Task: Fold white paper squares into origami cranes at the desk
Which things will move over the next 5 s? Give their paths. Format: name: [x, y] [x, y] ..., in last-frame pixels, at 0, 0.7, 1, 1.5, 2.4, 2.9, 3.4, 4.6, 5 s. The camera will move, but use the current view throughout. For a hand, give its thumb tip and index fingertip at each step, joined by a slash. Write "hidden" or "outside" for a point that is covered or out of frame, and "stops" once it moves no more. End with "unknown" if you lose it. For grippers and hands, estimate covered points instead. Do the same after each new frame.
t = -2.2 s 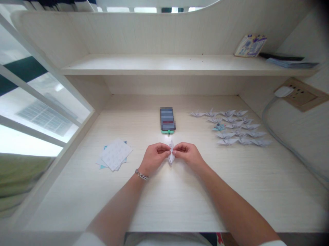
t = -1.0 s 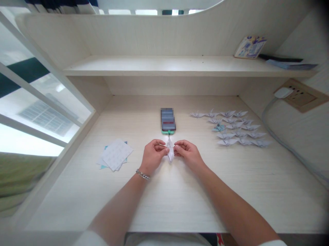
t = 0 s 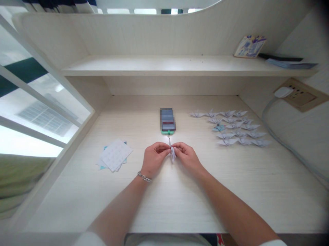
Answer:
left hand: [172, 151]/[170, 148] [171, 150]/[170, 148] [172, 152]/[171, 149] [171, 153]/[172, 152] [171, 151]/[172, 149] [170, 150]/[170, 147] [172, 152]/[169, 147] [171, 150]/[169, 145] [169, 149]/[163, 140]

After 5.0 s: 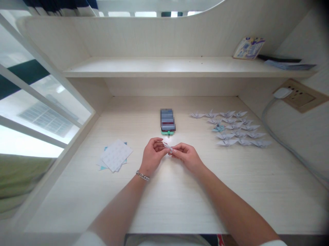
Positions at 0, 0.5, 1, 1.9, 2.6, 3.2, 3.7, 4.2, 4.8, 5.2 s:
left hand: [169, 150]/[163, 141] [172, 152]/[170, 147] [172, 151]/[170, 150] [172, 150]/[172, 148] [172, 152]/[174, 150] [171, 150]/[173, 150] [172, 150]/[170, 147] [175, 153]/[172, 150] [171, 149]/[170, 150] [169, 150]/[168, 151]

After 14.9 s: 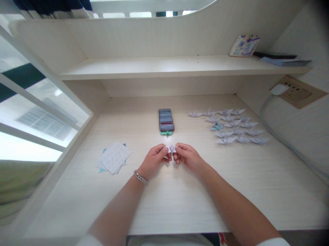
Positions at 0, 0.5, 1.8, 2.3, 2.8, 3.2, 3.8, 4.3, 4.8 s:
white origami paper crane: [172, 149] [172, 149] [172, 150] [173, 148] [172, 144] [173, 146] [172, 146] [172, 145] [169, 141]
left hand: [169, 149]/[170, 155] [167, 149]/[169, 154] [168, 148]/[170, 154] [168, 148]/[168, 153] [168, 147]/[169, 152] [168, 147]/[166, 152] [165, 144]/[166, 151] [164, 144]/[165, 149] [164, 144]/[163, 148]
right hand: [176, 148]/[175, 153] [178, 147]/[178, 153] [177, 149]/[178, 154] [180, 144]/[182, 153] [186, 139]/[184, 149] [179, 142]/[181, 146] [178, 143]/[180, 149] [179, 142]/[181, 149] [177, 145]/[179, 145]

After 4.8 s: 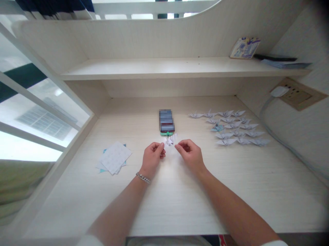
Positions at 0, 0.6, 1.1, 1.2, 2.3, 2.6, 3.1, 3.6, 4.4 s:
white origami paper crane: [170, 141] [173, 143] [188, 133] [191, 131] [197, 120] stops
left hand: [165, 144]/[164, 149] [168, 147]/[168, 150] [171, 150]/[170, 154] [173, 153]/[172, 157] [174, 155]/[173, 158] [174, 155]/[173, 158] [174, 155]/[173, 158] [174, 155]/[173, 158] [154, 159]/[153, 155]
right hand: [178, 146]/[179, 146] [177, 147]/[176, 148] [193, 136]/[191, 136] [195, 134]/[194, 134] [201, 123]/[200, 123] [202, 123]/[200, 123] [201, 123]/[200, 124] [195, 129]/[194, 132] [178, 148]/[176, 154]

